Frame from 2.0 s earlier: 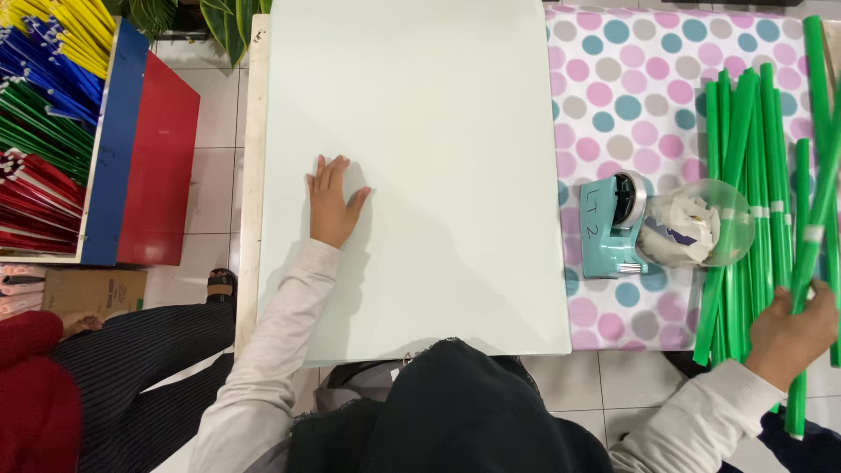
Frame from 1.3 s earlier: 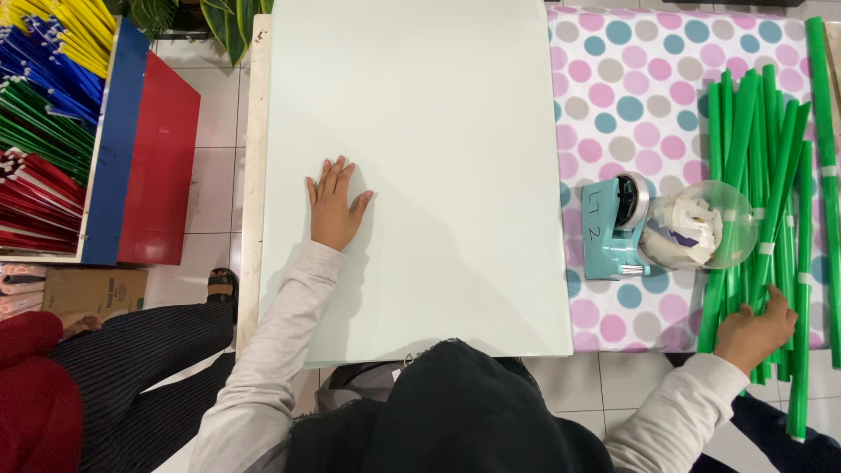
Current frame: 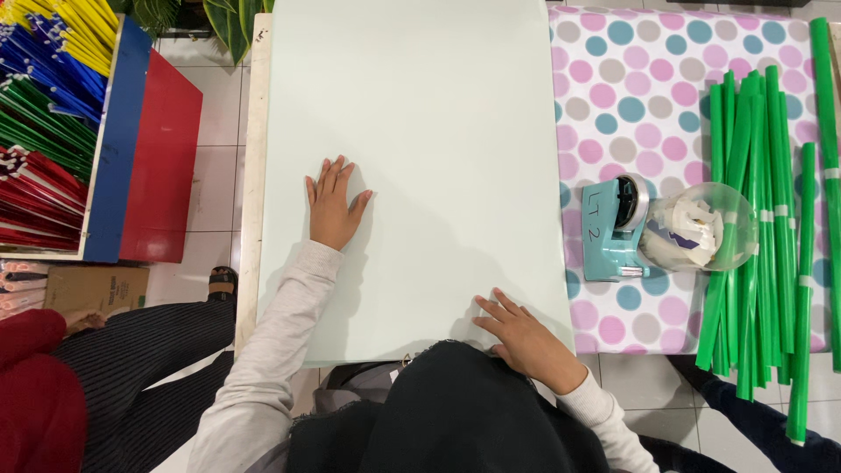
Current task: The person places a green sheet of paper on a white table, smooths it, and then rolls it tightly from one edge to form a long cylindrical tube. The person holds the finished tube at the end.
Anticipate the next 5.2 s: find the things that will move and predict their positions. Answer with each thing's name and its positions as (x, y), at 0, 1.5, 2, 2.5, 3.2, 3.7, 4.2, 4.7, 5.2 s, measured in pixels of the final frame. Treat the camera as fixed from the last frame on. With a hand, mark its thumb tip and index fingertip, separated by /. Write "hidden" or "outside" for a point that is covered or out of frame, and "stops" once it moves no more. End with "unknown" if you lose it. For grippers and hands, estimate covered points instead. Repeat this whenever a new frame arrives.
green paper sheet with white back: (415, 177) (416, 156) (424, 161) (422, 197) (425, 235) (421, 220) (420, 199) (424, 184) (407, 193)
left hand: (369, 191)/(353, 168) (394, 288)/(412, 280) (330, 297)/(344, 300) (246, 360)/(255, 353) (203, 286)/(217, 252) (269, 223)/(269, 221) (281, 221)/(270, 211) (276, 233)/(263, 218) (265, 249)/(256, 237)
right hand: (500, 350)/(476, 327) (593, 272)/(663, 223) (633, 265)/(633, 263) (640, 316)/(634, 311) (666, 253)/(668, 257) (583, 241)/(614, 216) (562, 235)/(596, 214) (561, 250)/(585, 231) (557, 246)/(573, 234)

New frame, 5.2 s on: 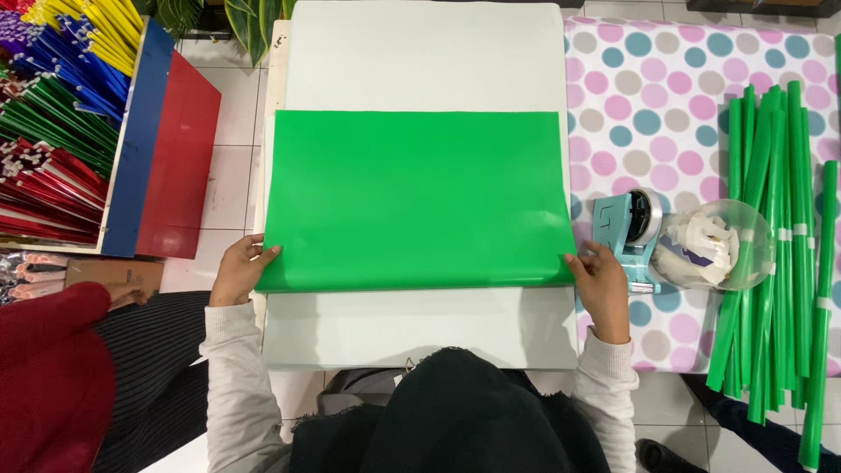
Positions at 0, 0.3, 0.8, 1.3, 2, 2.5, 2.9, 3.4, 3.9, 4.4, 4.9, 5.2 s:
green paper sheet with white back: (418, 197) (417, 201) (415, 200) (413, 199) (408, 201) (408, 202) (405, 204) (407, 204) (411, 217) (411, 245) stops
left hand: (276, 248)/(268, 236) (275, 248)/(266, 241) (376, 250)/(355, 212) (446, 298)/(435, 243) (446, 292)/(432, 244) (445, 293)/(431, 244) (444, 295)/(430, 245) (447, 300)/(432, 249) (480, 231)/(431, 144) (484, 190)/(483, 184) (489, 185)/(496, 188) (493, 188)/(499, 192)
right hand: (568, 256)/(584, 244) (563, 259)/(570, 257) (559, 256)/(565, 261) (565, 252)/(566, 257) (559, 248)/(566, 256) (529, 182)/(561, 167) (519, 157)/(556, 147) (533, 134)/(545, 134) (519, 200)/(526, 194) (541, 191)/(540, 181) (540, 179)/(541, 175) (546, 177)/(547, 179)

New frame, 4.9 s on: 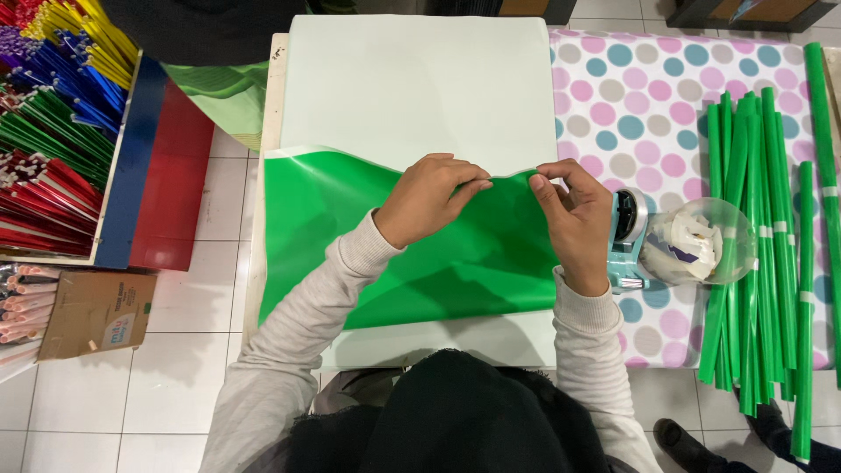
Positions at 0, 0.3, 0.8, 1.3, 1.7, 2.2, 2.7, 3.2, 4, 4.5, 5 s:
green paper sheet with white back: (410, 247) (412, 246) (422, 249) (446, 244) (449, 245) (445, 246) (443, 246) (444, 245) (443, 239) stops
left hand: (483, 184)/(490, 187) (487, 186)/(493, 190) (459, 180)/(466, 182) (416, 178)/(416, 173) (406, 178)/(408, 174) (367, 174)/(371, 173) (348, 179)/(351, 172) (327, 181)/(330, 176) (252, 169)/(247, 167) (255, 160)/(252, 158) (250, 159)/(246, 157)
right hand: (531, 177)/(532, 174) (537, 175)/(538, 177) (572, 166)/(573, 170) (636, 160)/(637, 163) (646, 159)/(644, 165) (638, 157)/(635, 163) (646, 159)/(644, 164) (649, 160)/(645, 167) (657, 160)/(657, 167) (665, 167)/(668, 167) (658, 164)/(659, 167)

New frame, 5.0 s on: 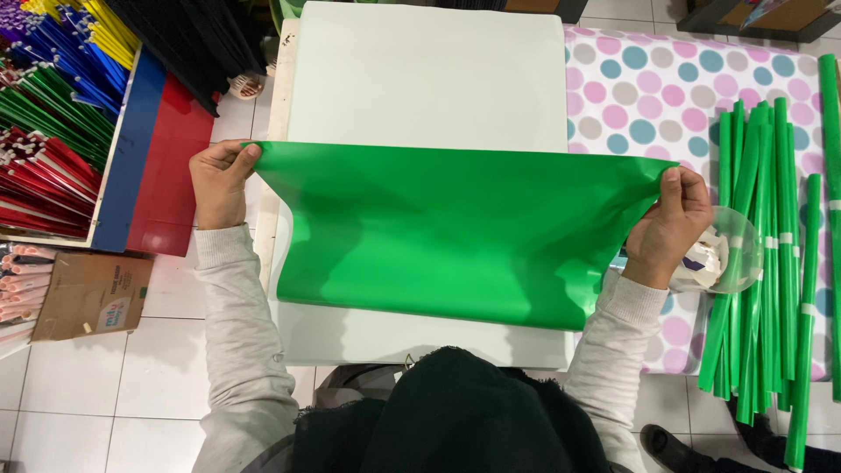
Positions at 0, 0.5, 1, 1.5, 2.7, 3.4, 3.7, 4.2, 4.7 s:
green paper sheet with white back: (449, 233) (451, 216) (447, 186) stops
left hand: (258, 147)/(253, 145) (350, 170)/(319, 138) (460, 296)/(469, 249) (459, 280)/(463, 245) (462, 274)/(455, 233) (429, 254)/(421, 218) (355, 220)/(337, 188) (357, 230)/(312, 201) (409, 262)/(359, 222)
right hand: (672, 170)/(673, 172) (630, 148)/(630, 152) (599, 131)/(599, 132) (619, 133)/(617, 135) (548, 155)/(570, 135) (428, 278)/(449, 235) (429, 278)/(449, 236) (428, 277)/(449, 235) (392, 311)/(418, 250)

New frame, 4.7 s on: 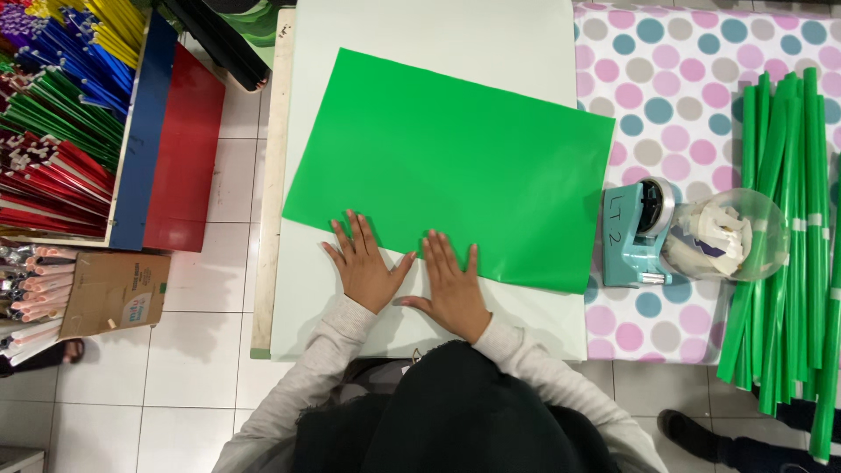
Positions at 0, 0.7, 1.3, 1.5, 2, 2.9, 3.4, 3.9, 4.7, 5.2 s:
green paper sheet with white back: (453, 173) (450, 172) (449, 172) (450, 172) (450, 171) (429, 179) (424, 170) (430, 174) (424, 170) (403, 163)
left hand: (414, 255)/(362, 217) (415, 253)/(356, 215) (330, 220)/(277, 206) (332, 212)/(273, 198) (487, 287)/(501, 260) (396, 276)/(384, 276) (383, 260)/(373, 253) (371, 197)/(360, 193) (421, 263)/(447, 244) (371, 291)/(393, 288)
right hand: (398, 306)/(423, 243) (518, 328)/(577, 287) (519, 330)/(577, 286) (518, 329)/(578, 286) (519, 331)/(579, 288) (526, 201)/(567, 171) (524, 195)/(572, 165) (527, 221)/(537, 225) (455, 246)/(455, 238) (467, 195)/(471, 194)

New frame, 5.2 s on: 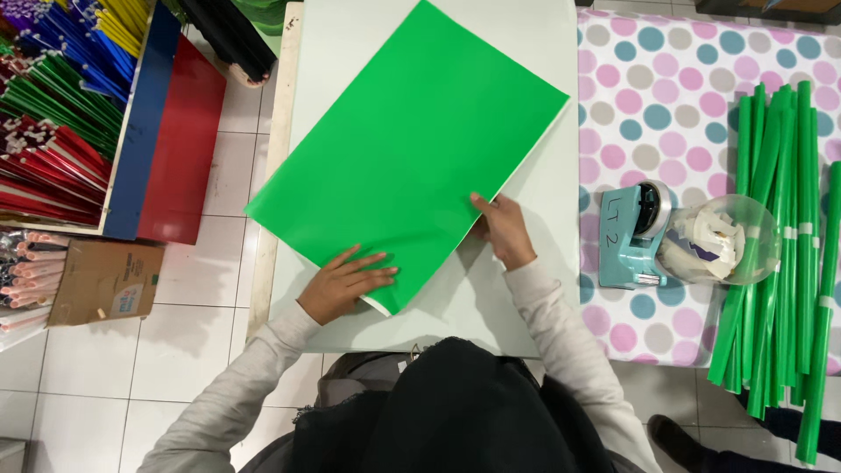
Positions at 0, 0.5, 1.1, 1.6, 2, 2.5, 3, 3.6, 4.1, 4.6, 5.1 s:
green paper sheet with white back: (407, 158) (420, 127) (405, 134) (405, 135) (407, 138) (421, 175) (431, 192) (427, 192) (433, 191) (432, 192) (425, 191)
left hand: (372, 283)/(393, 280) (275, 218)/(280, 202) (285, 222)/(278, 215) (272, 229)/(265, 220) (270, 229)/(263, 219) (269, 244)/(263, 231) (327, 210)/(291, 181) (460, 141)/(450, 105) (353, 107)/(335, 79) (344, 106)/(321, 71) (394, 128)/(372, 91)
right hand: (469, 192)/(473, 192) (487, 187)/(493, 197) (567, 178)/(565, 185) (566, 195)/(568, 194) (566, 206)/(568, 201) (567, 271)/(569, 262) (570, 294)/(579, 282) (570, 299)/(581, 288) (573, 298)/(585, 289) (571, 297)/(584, 288) (571, 254)/(592, 246)

